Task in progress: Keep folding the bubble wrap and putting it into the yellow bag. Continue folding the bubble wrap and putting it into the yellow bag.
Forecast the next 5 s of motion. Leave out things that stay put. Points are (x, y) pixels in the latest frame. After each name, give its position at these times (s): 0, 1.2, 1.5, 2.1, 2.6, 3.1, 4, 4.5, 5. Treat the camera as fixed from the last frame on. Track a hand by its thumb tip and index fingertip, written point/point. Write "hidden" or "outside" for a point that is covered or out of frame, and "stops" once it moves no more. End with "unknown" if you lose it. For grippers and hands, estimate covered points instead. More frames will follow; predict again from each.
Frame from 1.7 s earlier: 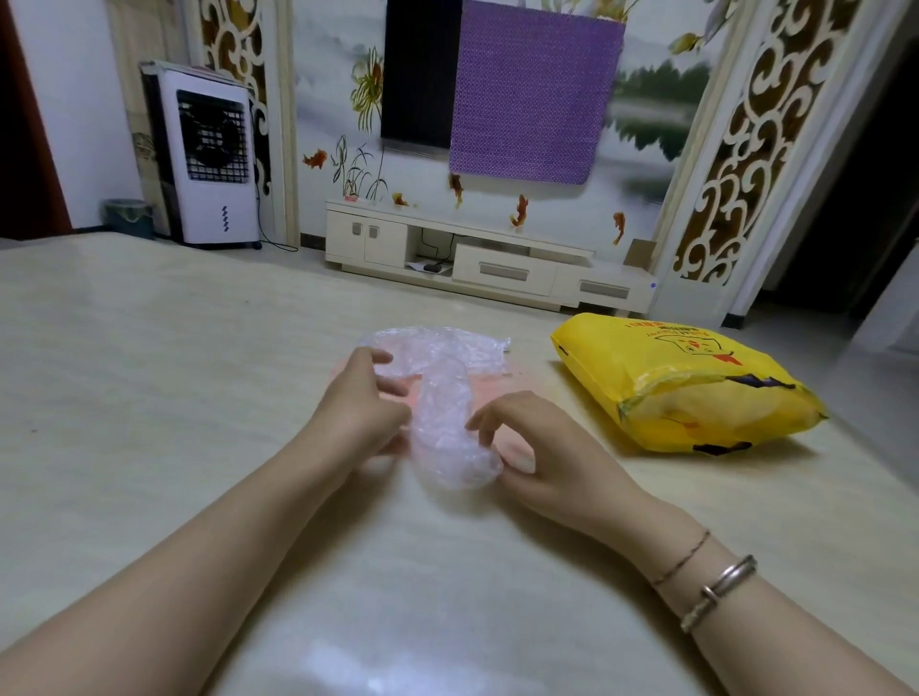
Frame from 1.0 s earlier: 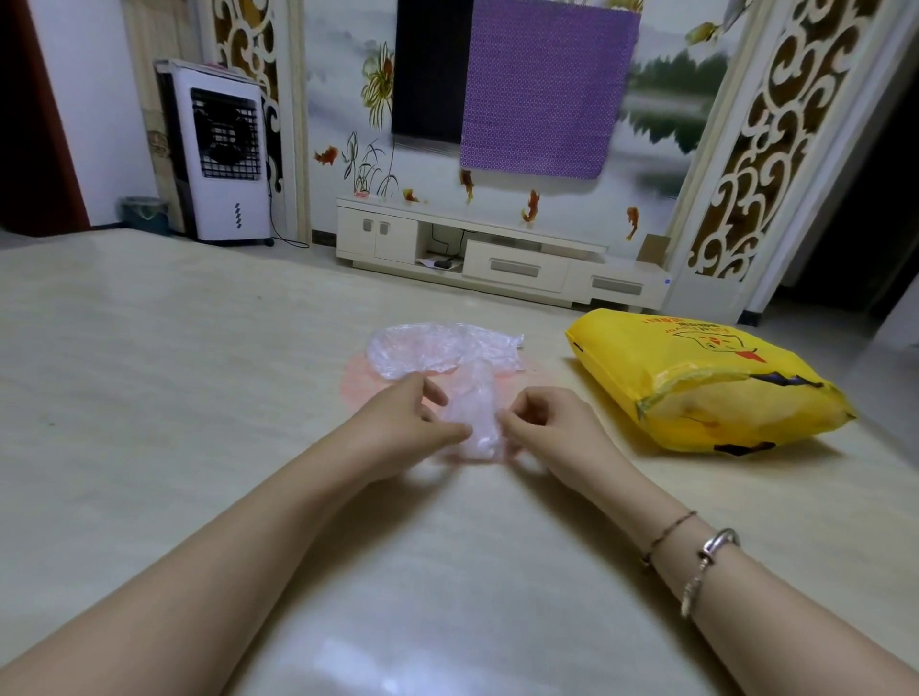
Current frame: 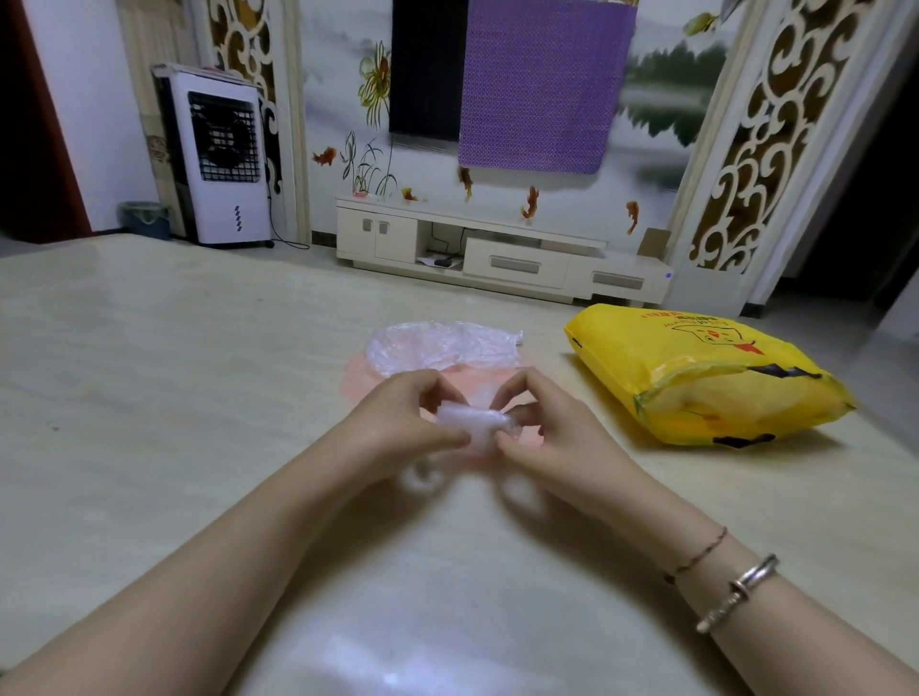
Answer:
translucent white plastic wrap: (474, 423) (645, 407) (724, 409) hidden hidden hidden hidden hidden hidden
translucent white plastic wrap: (411, 347) (411, 347) (411, 347) (411, 347) (411, 347) (411, 347) (452, 350) (452, 356) (483, 360)
left hand: (471, 440)/(465, 415) (573, 392)/(551, 393) (663, 397)/(640, 402) (653, 415)/(637, 416) (576, 412)/(578, 412) (392, 372)/(399, 371) (439, 345)/(421, 328) (443, 350)/(441, 344) (419, 357)/(410, 348)
right hand: (496, 430)/(497, 411) (696, 427)/(669, 429) (755, 417)/(726, 399) (671, 418)/(638, 394) (673, 415)/(618, 396) (426, 354)/(422, 333) (465, 346)/(436, 355) (447, 359)/(450, 358) (545, 343)/(534, 330)

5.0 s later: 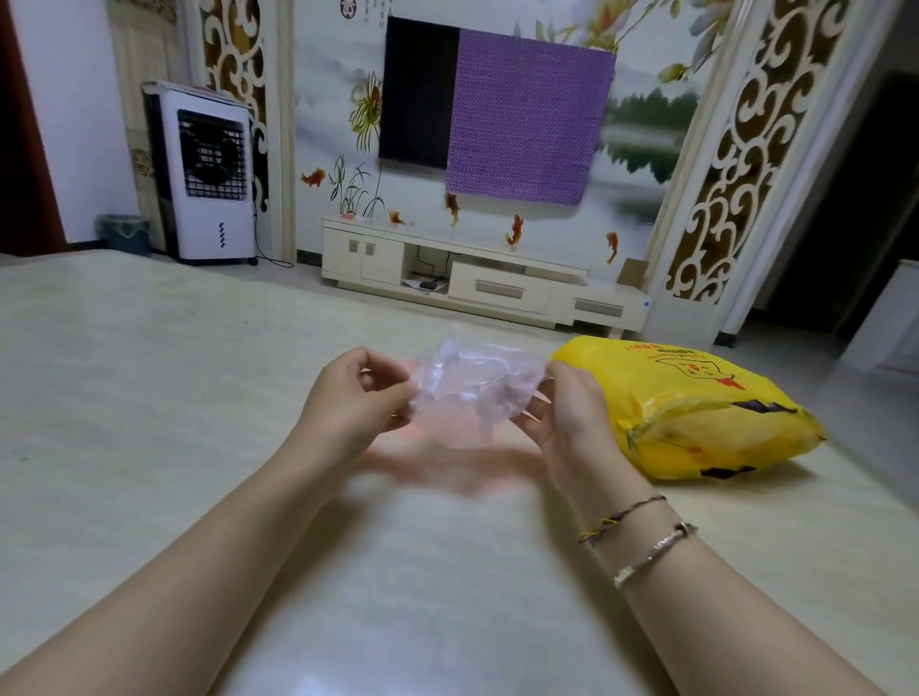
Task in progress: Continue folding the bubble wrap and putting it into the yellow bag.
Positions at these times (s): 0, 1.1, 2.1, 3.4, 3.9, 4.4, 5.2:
translucent white plastic wrap: (474, 390) (465, 425) (444, 420) (453, 453) (441, 445) (454, 442) (457, 445)
left hand: (413, 388)/(404, 380) (437, 372)/(438, 385) (387, 358)/(383, 373) (441, 442)/(428, 400) (416, 481)/(416, 438) (395, 421)/(385, 444) (455, 374)/(447, 379)
right hand: (536, 375)/(526, 362) (484, 348)/(484, 363) (486, 399)/(492, 405) (471, 471)/(475, 405) (492, 451)/(483, 442) (508, 420)/(531, 459) (499, 416)/(534, 429)

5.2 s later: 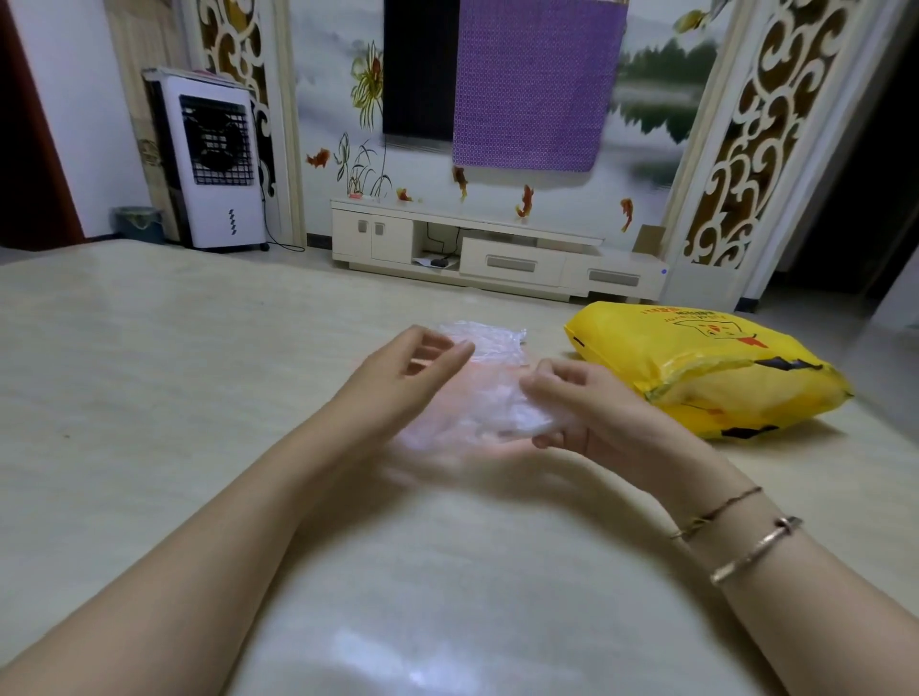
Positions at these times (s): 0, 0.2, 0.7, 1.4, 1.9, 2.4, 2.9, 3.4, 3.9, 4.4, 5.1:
translucent white plastic wrap: (474, 412) (480, 424) (468, 408) (465, 409) (464, 407) (469, 399) (470, 419) (471, 425) (706, 407) hidden hidden
left hand: (469, 341)/(462, 347) (513, 385)/(509, 376) (448, 400)/(426, 365) (442, 377)/(445, 404) (447, 417)/(432, 388) (484, 416)/(450, 370) (449, 415)/(457, 425) (438, 416)/(444, 426) (660, 401)/(617, 400) (667, 394)/(654, 402) (575, 395)/(574, 390)
right hand: (515, 381)/(551, 392) (539, 358)/(544, 370) (490, 439)/(481, 397) (480, 401)/(492, 424) (492, 424)/(467, 405) (487, 432)/(472, 416) (480, 408)/(488, 399) (491, 416)/(496, 404) (747, 422)/(719, 421) (643, 396)/(625, 391) (745, 404)/(677, 396)

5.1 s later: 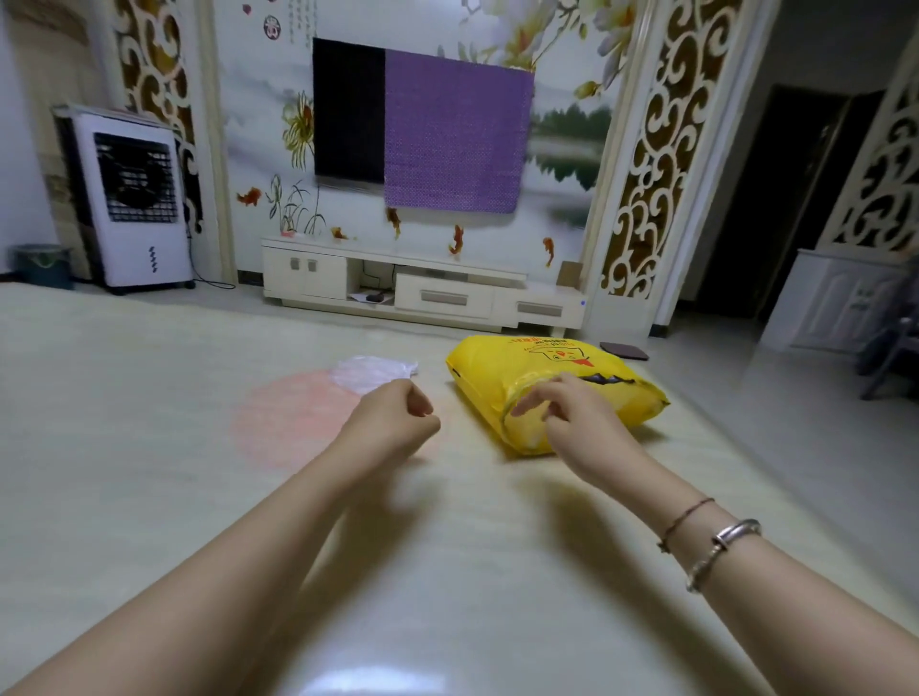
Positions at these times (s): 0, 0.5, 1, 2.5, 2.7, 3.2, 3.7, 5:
translucent white plastic wrap: (373, 373) (373, 373) (357, 392) (368, 450) (353, 418) (364, 442) (361, 460) (367, 433)
left hand: (432, 418)/(432, 413) (284, 421)/(287, 419) (305, 387)/(304, 378) (334, 393)/(345, 410) (312, 374)/(311, 374) (280, 406)/(271, 414) (334, 479)/(330, 431) (293, 419)/(284, 438)
right hand: (561, 417)/(511, 413) (366, 394)/(364, 395) (362, 388)/(324, 381) (349, 376)/(365, 386) (364, 381)/(350, 410) (389, 395)/(401, 403) (348, 472)/(372, 416) (399, 411)/(409, 441)

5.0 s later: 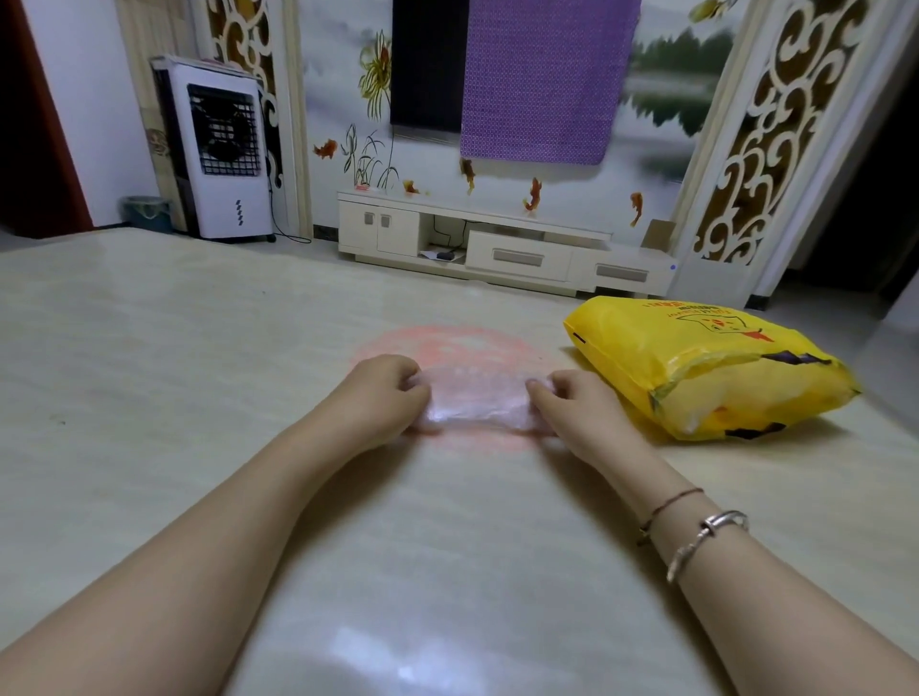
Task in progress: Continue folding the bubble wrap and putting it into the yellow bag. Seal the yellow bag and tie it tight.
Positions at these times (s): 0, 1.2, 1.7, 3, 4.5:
translucent white plastic wrap: (480, 399) (444, 395) (439, 424) (453, 404) hidden
yellow drawstring bag with chick print: (705, 366) (705, 366) (705, 366) (705, 366) (753, 365)
left hand: (418, 380)/(410, 401) (426, 368)/(420, 342) (423, 391)/(442, 370) (459, 426)/(452, 371) (664, 388)/(653, 374)
right hand: (529, 379)/(541, 413) (506, 388)/(523, 317) (477, 443)/(465, 440) (467, 412)/(468, 392) (722, 410)/(681, 390)

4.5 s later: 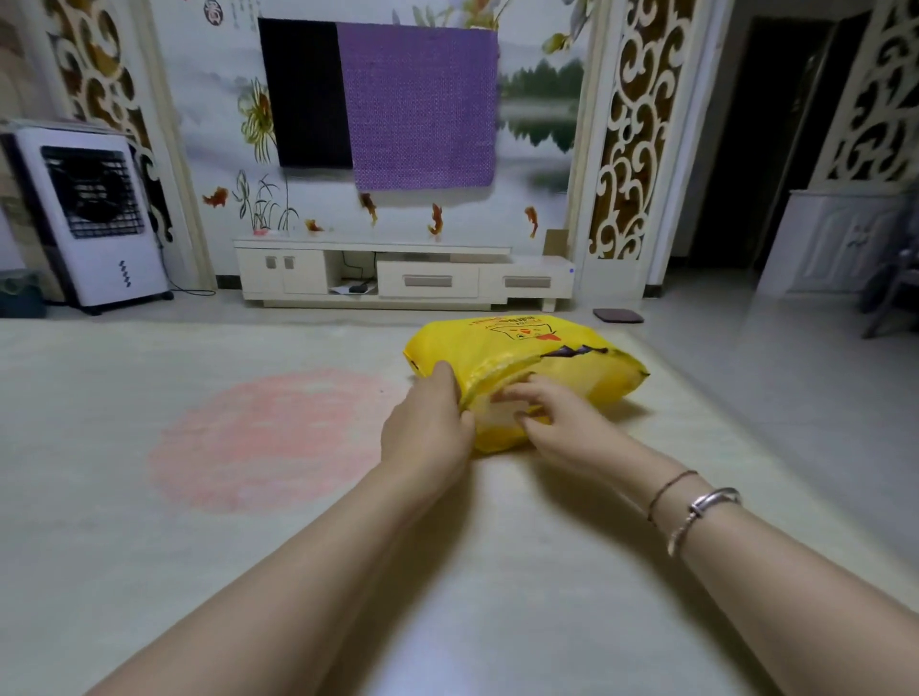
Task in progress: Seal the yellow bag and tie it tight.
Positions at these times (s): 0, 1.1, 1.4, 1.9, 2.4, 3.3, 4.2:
yellow drawstring bag with chick print: (524, 373) (472, 324) (436, 331) (441, 306) (467, 331) (449, 345) (416, 358)
left hand: (465, 406)/(452, 395) (401, 279)/(413, 267) (330, 258)/(334, 256) (449, 271)/(432, 270) (470, 248)/(461, 275) (463, 164)/(467, 156) (461, 172)/(463, 178)
right hand: (521, 416)/(487, 403) (522, 307)/(511, 290) (452, 289)/(467, 272) (452, 250)/(453, 250) (496, 189)/(500, 192) (473, 254)/(464, 261) (439, 229)/(405, 250)

